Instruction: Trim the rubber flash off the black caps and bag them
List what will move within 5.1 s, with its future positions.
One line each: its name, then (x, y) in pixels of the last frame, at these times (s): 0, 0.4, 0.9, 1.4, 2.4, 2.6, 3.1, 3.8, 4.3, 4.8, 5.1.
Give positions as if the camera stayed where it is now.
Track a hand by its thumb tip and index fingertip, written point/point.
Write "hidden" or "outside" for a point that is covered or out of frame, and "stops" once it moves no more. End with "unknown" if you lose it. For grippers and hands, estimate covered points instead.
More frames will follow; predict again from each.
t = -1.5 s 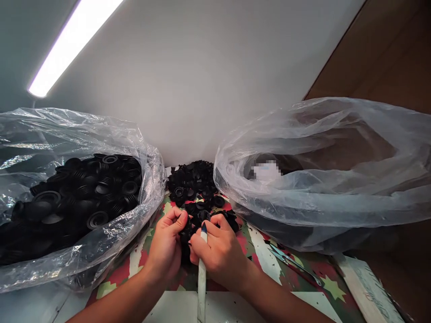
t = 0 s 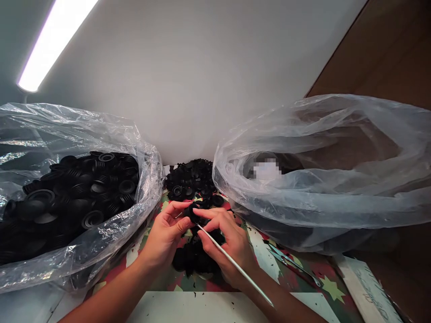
white-handled trimming knife: (234, 265) (251, 251) (266, 249) (246, 238) (241, 223) (243, 211) (247, 264) (225, 303) (204, 234) (200, 234) (200, 262)
black ribbed rubber cap: (195, 213) (193, 218) (184, 210) (199, 220) (199, 220) (200, 220) (152, 208) (79, 190) stops
black ribbed rubber cap: hidden hidden hidden hidden hidden hidden hidden (190, 264) (194, 221) (188, 224) (188, 232)
black rubber flash strip: (199, 255) (199, 255) (217, 272) (221, 287) (221, 287) (221, 287) (221, 287) (223, 298) (204, 265) (199, 263) (203, 270)
left hand: (195, 217)/(189, 208) (197, 220)/(198, 211) (182, 205)/(191, 200) (202, 230)/(200, 213) (202, 231)/(201, 212) (202, 229)/(202, 210) (106, 183)/(113, 174) (179, 270)/(189, 257) (190, 230)/(200, 219) (190, 229)/(196, 226) (195, 229)/(195, 229)
right hand: (202, 231)/(204, 237) (222, 210)/(216, 217) (219, 221)/(214, 231) (205, 219)/(211, 234) (204, 220)/(208, 235) (208, 217)/(218, 234) (213, 251)/(218, 260) (219, 286)/(214, 272) (206, 227)/(201, 224) (197, 224)/(199, 235) (196, 230)/(204, 246)

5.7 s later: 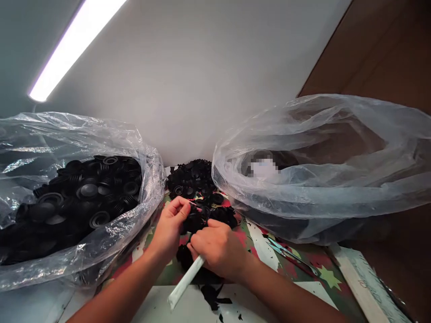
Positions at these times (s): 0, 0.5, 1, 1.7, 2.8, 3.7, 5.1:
white-handled trimming knife: (187, 281) (211, 219) (213, 216) (198, 232) (195, 255) (232, 209) (214, 218)
black ribbed rubber cap: (191, 223) (194, 216) (196, 215) (194, 219) (183, 216) (197, 216) (195, 227)
black rubber flash strip: (199, 269) (204, 250) (204, 250) (204, 255) (205, 266) (200, 258) (200, 258)
left hand: (192, 198)/(187, 207) (191, 211)/(201, 208) (197, 215)/(201, 202) (195, 221)/(202, 215) (183, 203)/(188, 200) (194, 216)/(196, 207) (204, 229)/(199, 223)
right hand: (188, 246)/(196, 258) (205, 209)/(198, 212) (197, 218)/(200, 215) (201, 217)/(201, 223) (188, 235)/(201, 246) (203, 219)/(206, 230) (212, 217)/(209, 221)

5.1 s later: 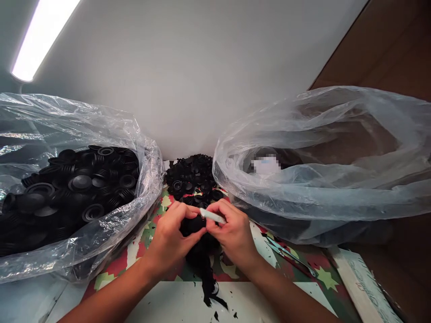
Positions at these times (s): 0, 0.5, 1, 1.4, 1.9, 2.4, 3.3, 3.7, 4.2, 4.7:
white-handled trimming knife: (213, 216) (206, 222) (220, 218) (271, 236) (245, 260) (245, 263) (258, 230) (247, 248) (248, 261) (235, 266)
black ribbed rubber cap: (193, 224) (197, 213) (193, 215) (192, 221) (190, 223) (187, 224) (197, 213) (195, 214) (197, 215) (196, 219)
left hand: (203, 227)/(197, 221) (195, 210)/(199, 202) (199, 222)/(197, 210) (196, 225)/(194, 220) (198, 228)/(195, 225) (202, 231)/(196, 229) (198, 215)/(190, 208) (200, 216)/(192, 209) (199, 213)/(189, 211) (202, 219)/(193, 217)
right hand: (212, 215)/(209, 219) (197, 220)/(202, 214) (201, 217)/(203, 223) (247, 211)/(210, 216) (202, 230)/(200, 235) (200, 231)/(199, 240) (213, 211)/(215, 220) (206, 221)/(206, 228) (206, 223)/(206, 231) (208, 221)/(204, 231)

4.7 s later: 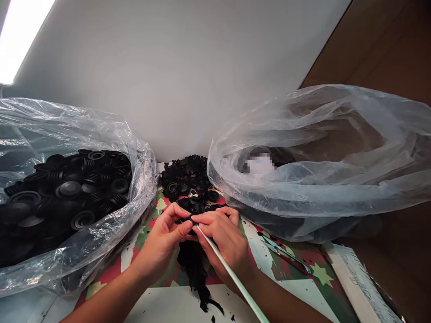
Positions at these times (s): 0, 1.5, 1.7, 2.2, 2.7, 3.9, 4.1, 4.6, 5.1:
white-handled trimming knife: (229, 271) (238, 243) (236, 238) (250, 234) (245, 245) (214, 251) (214, 251) (219, 262) (209, 274)
black ribbed rubber cap: (189, 223) (108, 180) hidden hidden hidden hidden hidden hidden hidden
black ribbed rubber cap: hidden hidden hidden (193, 231) (189, 217) (191, 222) (189, 224) (189, 231) (188, 232)
left hand: (196, 223)/(187, 221) (105, 177)/(120, 174) (68, 150)/(75, 150) (202, 245)/(188, 234) (189, 212)/(189, 208) (195, 226)/(197, 217) (193, 227)/(198, 221) (195, 241)/(199, 236) (196, 220)/(193, 226)
right hand: (202, 225)/(198, 236) (206, 216)/(206, 223) (208, 214)/(207, 219) (222, 199)/(205, 195) (220, 203)/(205, 203) (195, 219)/(202, 223) (193, 223)/(200, 231) (200, 230)/(205, 245) (198, 237)/(203, 260)

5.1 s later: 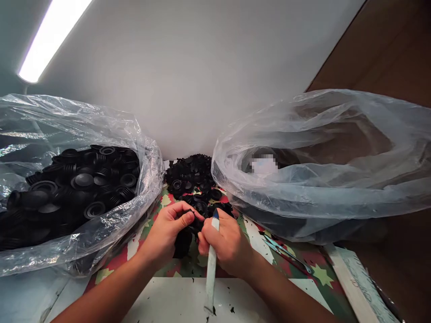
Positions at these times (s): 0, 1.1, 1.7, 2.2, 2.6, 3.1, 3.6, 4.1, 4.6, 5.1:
white-handled trimming knife: (211, 263) (214, 246) (221, 238) (212, 240) (226, 240) (205, 258) (212, 262) (236, 249) (244, 250) (242, 255)
black ribbed rubber cap: (193, 224) (191, 219) (192, 221) (192, 220) (190, 215) (186, 218) (184, 217) (188, 209) (190, 206) (193, 210)
left hand: (201, 212)/(197, 219) (202, 221)/(199, 221) (202, 225)/(202, 220) (203, 226)/(203, 222) (197, 215)/(197, 212) (200, 211)/(193, 217) (184, 196)/(184, 201) (189, 207)/(193, 200) (194, 211)/(189, 202) (199, 218)/(190, 206)
right hand: (202, 229)/(206, 251) (204, 214)/(199, 220) (212, 208)/(207, 212) (208, 211)/(204, 217) (206, 209)/(206, 213) (199, 221)/(200, 237) (202, 225)/(206, 247) (212, 209)/(201, 207) (210, 218)/(210, 219) (206, 223)/(206, 228)

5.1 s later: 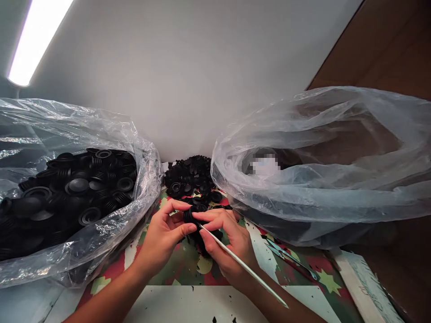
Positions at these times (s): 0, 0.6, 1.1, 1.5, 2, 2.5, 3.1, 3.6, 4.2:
white-handled trimming knife: (243, 266) (232, 275) (239, 246) (242, 254) (217, 272) (211, 260) (197, 264) (201, 259) (193, 272)
black ribbed rubber cap: (191, 216) (188, 220) (189, 220) (192, 216) (192, 218) (189, 218) (193, 218) (190, 215) (187, 227)
left hand: (198, 224)/(189, 211) (194, 217)/(186, 214) (188, 211)/(185, 217) (187, 208)/(190, 207) (195, 223)/(196, 212) (187, 214)/(186, 203) (193, 215)/(196, 209) (188, 215)/(193, 210) (189, 236)/(200, 225)
right hand: (204, 230)/(205, 235) (202, 230)/(198, 239) (222, 204)/(216, 209) (212, 214)/(202, 208) (195, 220)/(202, 237) (202, 223)/(211, 240) (197, 227)/(191, 213) (193, 225)/(195, 228) (190, 228)/(196, 239)

